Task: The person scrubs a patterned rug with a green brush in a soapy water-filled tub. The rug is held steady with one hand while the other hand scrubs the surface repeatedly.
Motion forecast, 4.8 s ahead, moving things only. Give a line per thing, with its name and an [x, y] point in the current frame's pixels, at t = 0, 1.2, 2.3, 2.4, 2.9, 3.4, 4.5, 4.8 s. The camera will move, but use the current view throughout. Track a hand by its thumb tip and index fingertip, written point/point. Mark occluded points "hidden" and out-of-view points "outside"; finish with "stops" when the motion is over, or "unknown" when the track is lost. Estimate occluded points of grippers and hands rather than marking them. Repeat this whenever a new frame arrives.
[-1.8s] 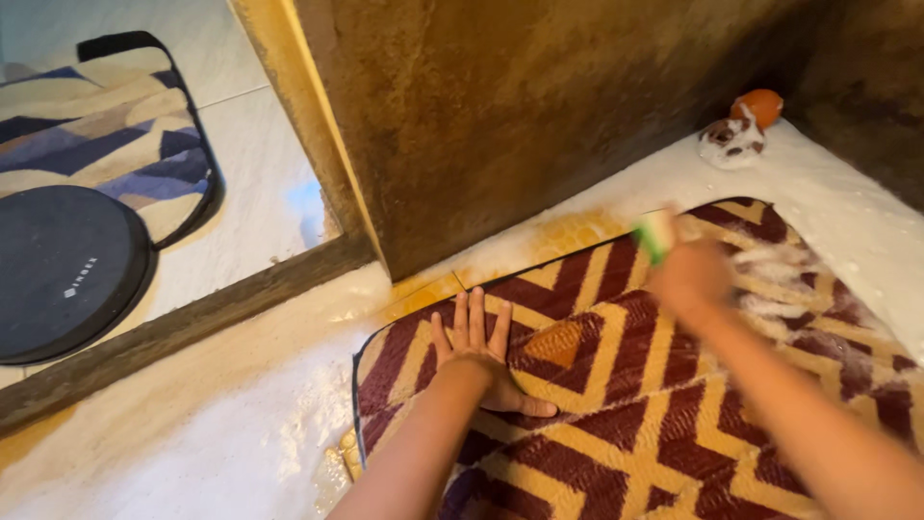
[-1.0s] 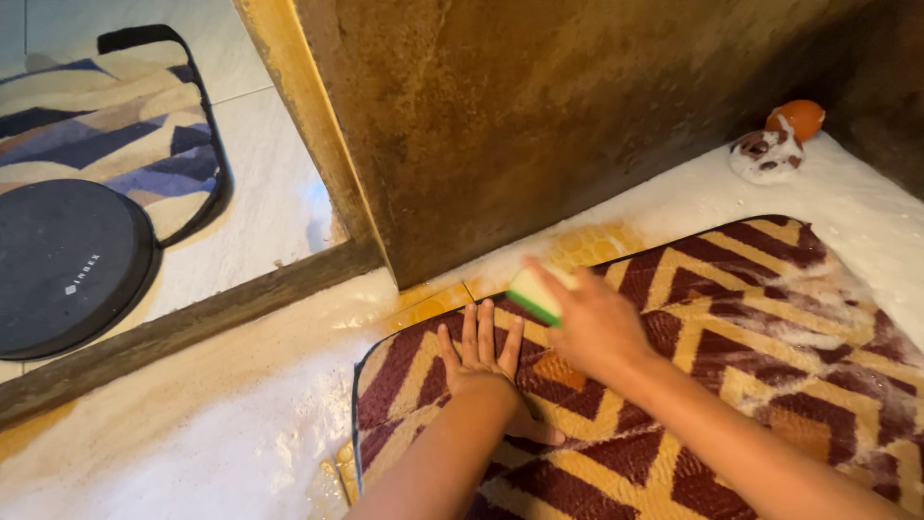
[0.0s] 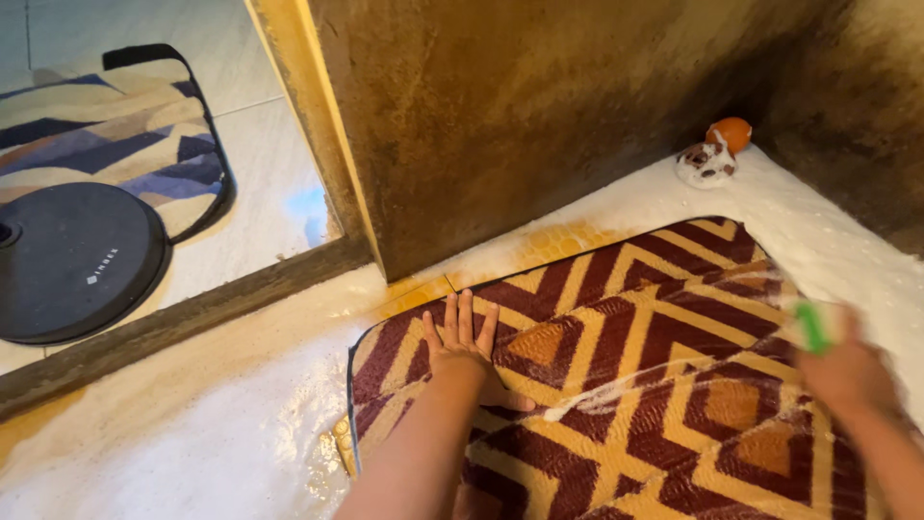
green and white scrub brush: [817, 326] [626, 459] [649, 433] [576, 435] [775, 378] [900, 397] [565, 333] [811, 286]
left hand: [529, 413]/[488, 302] [531, 412]/[487, 303] [533, 389]/[494, 302] [530, 383]/[492, 297] [536, 400]/[493, 302] [540, 410]/[493, 303] stops
right hand: [780, 348]/[806, 317] [642, 514]/[641, 434] [660, 487]/[677, 436] [601, 494]/[596, 416] [762, 424]/[802, 375] [838, 415]/[888, 380] [592, 367]/[583, 301] [777, 305]/[841, 263]

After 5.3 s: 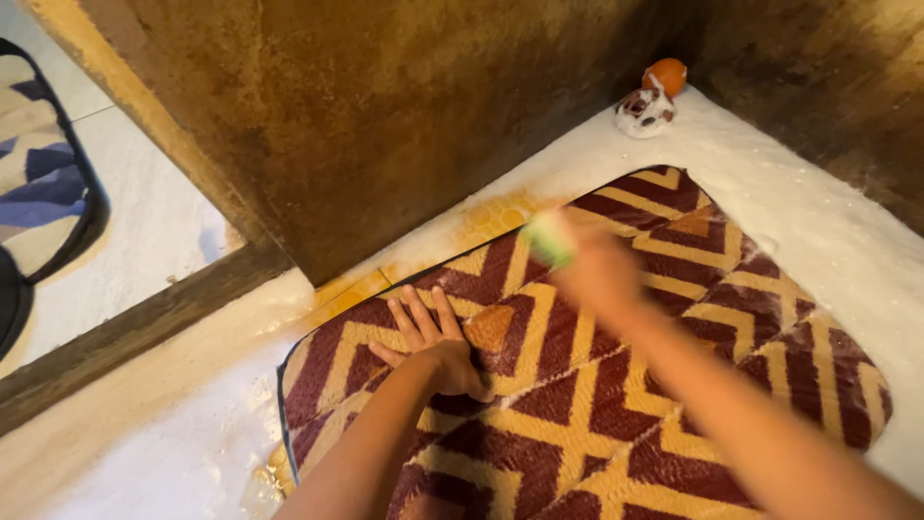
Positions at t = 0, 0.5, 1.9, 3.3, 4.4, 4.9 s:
green and white scrub brush: [552, 238] [503, 329] [363, 475] outside [703, 492] outside
left hand: [492, 402]/[431, 291] [491, 386]/[429, 280] [423, 359]/[430, 325] [439, 384]/[422, 331] [487, 455]/[492, 371] [483, 467]/[491, 374]
right hand: [561, 277]/[564, 225] [543, 357]/[529, 292] outside/[423, 465] outside outside/[726, 466] outside/[707, 511]

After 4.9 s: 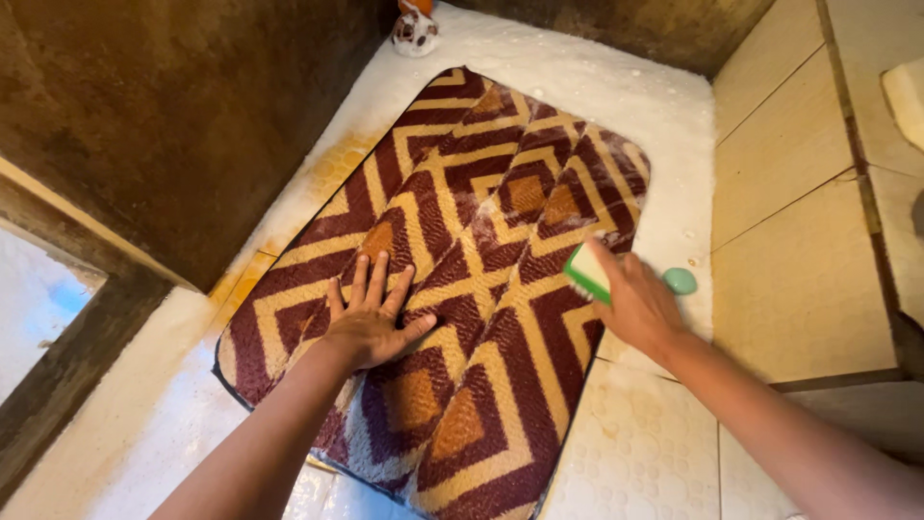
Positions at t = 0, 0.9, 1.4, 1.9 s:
green and white scrub brush: [593, 272] [443, 363] [543, 216] [588, 227]
left hand: [439, 322]/[411, 268] [437, 309]/[411, 263] [427, 296]/[412, 267] [426, 296]/[411, 266]
right hand: [590, 313]/[579, 253] [478, 373]/[471, 345] [536, 257]/[545, 195] [585, 267]/[600, 209]

